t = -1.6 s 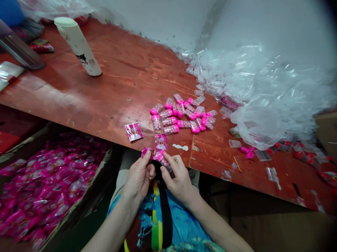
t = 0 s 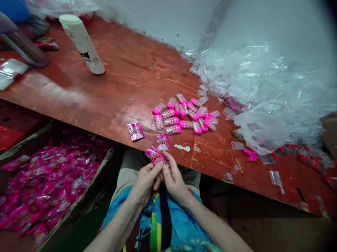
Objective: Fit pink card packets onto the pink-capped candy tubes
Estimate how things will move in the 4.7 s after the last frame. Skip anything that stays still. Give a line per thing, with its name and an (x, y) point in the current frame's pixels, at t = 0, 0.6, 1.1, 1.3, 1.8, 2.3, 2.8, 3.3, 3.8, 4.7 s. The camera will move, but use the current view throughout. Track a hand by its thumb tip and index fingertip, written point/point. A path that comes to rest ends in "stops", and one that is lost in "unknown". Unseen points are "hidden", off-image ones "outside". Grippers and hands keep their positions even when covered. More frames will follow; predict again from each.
pink card packet: (154, 155) (150, 158) (86, 165) hidden hidden hidden hidden hidden hidden hidden
pink-capped candy tube: (159, 160) (152, 160) (87, 165) hidden hidden hidden hidden hidden hidden hidden
pink card packet: (163, 142) (163, 142) (163, 142) (160, 140) (162, 152) (159, 145) (154, 147) stops
pink-capped candy tube: (173, 130) (173, 130) (173, 130) (173, 130) (173, 130) (173, 130) (172, 127) (176, 138) (175, 155) (168, 158)
left hand: (163, 162)/(163, 173) (157, 163)/(157, 171) (82, 168)/(89, 172) (86, 166)/(92, 166) (161, 158)/(164, 165) (164, 147)/(160, 157) (156, 146)/(152, 156) (157, 146)/(155, 152) (153, 148)/(152, 152) (159, 152)/(159, 155)
right hand: (164, 165)/(162, 152) (157, 168)/(154, 157) (156, 163)/(150, 154) (158, 154)/(158, 142) (169, 157)/(170, 146) (165, 147)/(163, 140) (167, 131)/(168, 127) (174, 144)/(177, 137) (182, 151)/(176, 141) (167, 162)/(169, 148)

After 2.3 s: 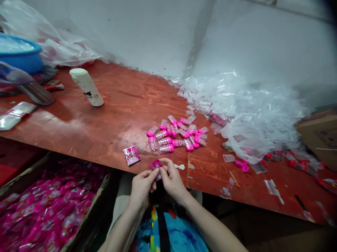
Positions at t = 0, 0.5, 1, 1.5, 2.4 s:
pink-capped candy tube: (166, 148) (167, 148) (172, 158) (172, 176) (164, 179)
left hand: (160, 169)/(157, 180) (152, 169)/(150, 179) (153, 169)/(151, 175) (150, 171)/(149, 175) (155, 174)/(155, 178)
right hand: (161, 169)/(159, 162) (162, 153)/(163, 148) (170, 164)/(172, 156) (176, 171)/(171, 161) (164, 184)/(165, 169)

